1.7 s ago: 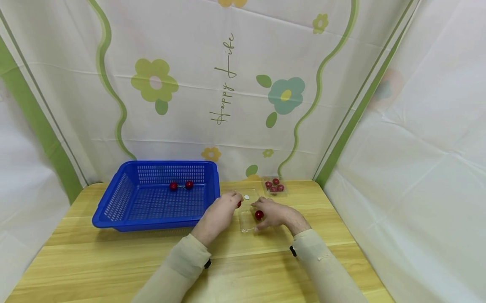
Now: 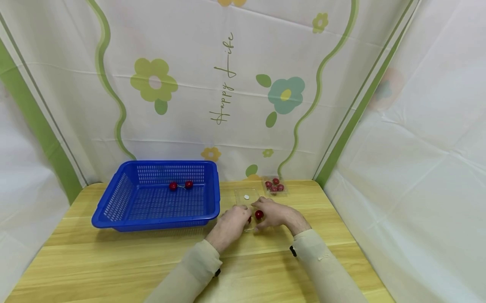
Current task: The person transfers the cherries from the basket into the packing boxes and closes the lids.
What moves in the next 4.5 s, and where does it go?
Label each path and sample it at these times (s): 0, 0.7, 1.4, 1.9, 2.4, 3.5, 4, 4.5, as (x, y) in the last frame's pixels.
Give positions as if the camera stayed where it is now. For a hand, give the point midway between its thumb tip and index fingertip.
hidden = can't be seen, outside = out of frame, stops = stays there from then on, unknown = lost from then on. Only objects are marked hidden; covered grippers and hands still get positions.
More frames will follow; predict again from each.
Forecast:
left hand: (248, 222) (241, 209) (222, 192) (207, 183) (193, 182) (182, 190) (177, 193) (175, 201)

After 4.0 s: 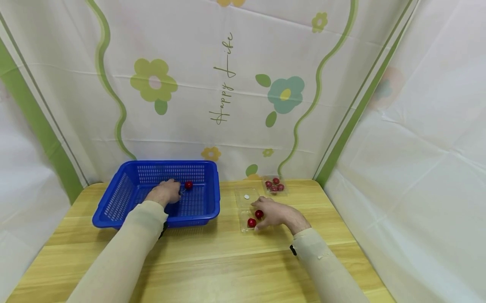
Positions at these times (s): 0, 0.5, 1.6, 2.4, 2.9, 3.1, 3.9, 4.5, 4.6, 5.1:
red cherry: hidden hidden (190, 195) (203, 190) (216, 194) (223, 197) (235, 206) (241, 213) stops
left hand: (177, 193) (175, 201) (190, 197) (205, 194) (219, 196) (226, 200) (235, 210) (238, 212) (238, 210) (233, 197)

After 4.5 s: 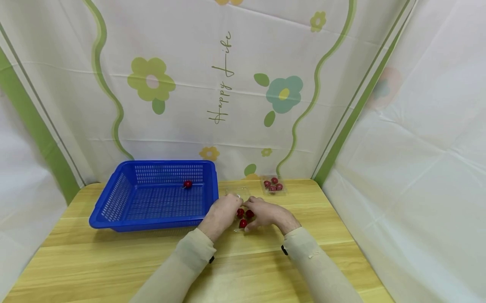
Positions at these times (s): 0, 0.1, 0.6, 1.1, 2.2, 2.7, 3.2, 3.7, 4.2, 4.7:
left hand: (237, 212) (237, 210) (232, 197) (218, 188) (199, 180) (191, 188) (190, 190) (186, 196) (184, 199) (194, 192)

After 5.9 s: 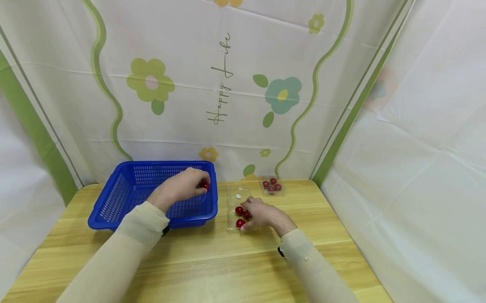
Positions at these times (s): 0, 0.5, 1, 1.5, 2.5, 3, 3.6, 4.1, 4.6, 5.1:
red cherry: (205, 185) (213, 188) (225, 197) (231, 204) (233, 211) (234, 215) stops
left hand: (206, 191) (214, 194) (226, 201) (232, 208) (240, 228) (236, 236) stops
right hand: (240, 219) (240, 219) (240, 219) (240, 219) (240, 220) (241, 217) (241, 190) (238, 186) (238, 185) (241, 182)

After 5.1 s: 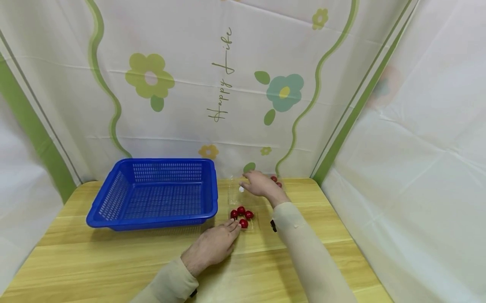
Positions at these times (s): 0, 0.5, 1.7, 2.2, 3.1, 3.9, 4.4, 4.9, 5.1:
left hand: (237, 237) (237, 237) (241, 242) (237, 243) (233, 235) (235, 219) (234, 217) stops
right hand: (241, 181) (242, 181) (240, 202) (241, 211) (243, 221) (244, 221) (244, 220) (250, 220) (252, 217)

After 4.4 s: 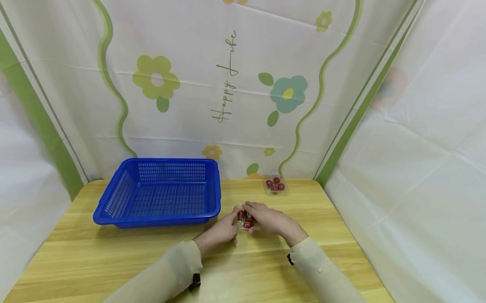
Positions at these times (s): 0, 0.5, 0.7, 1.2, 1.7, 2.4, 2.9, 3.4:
clear plastic clamshell box: (245, 218) (245, 216) (246, 215) (246, 215) (246, 215) (254, 214) (269, 208) hidden
left hand: (237, 216) (235, 215) (235, 215) (234, 214) (236, 213) (243, 220) (245, 223) unknown
right hand: (246, 220) (252, 220) (254, 217) (255, 215) (257, 214) (250, 215) (266, 209) unknown

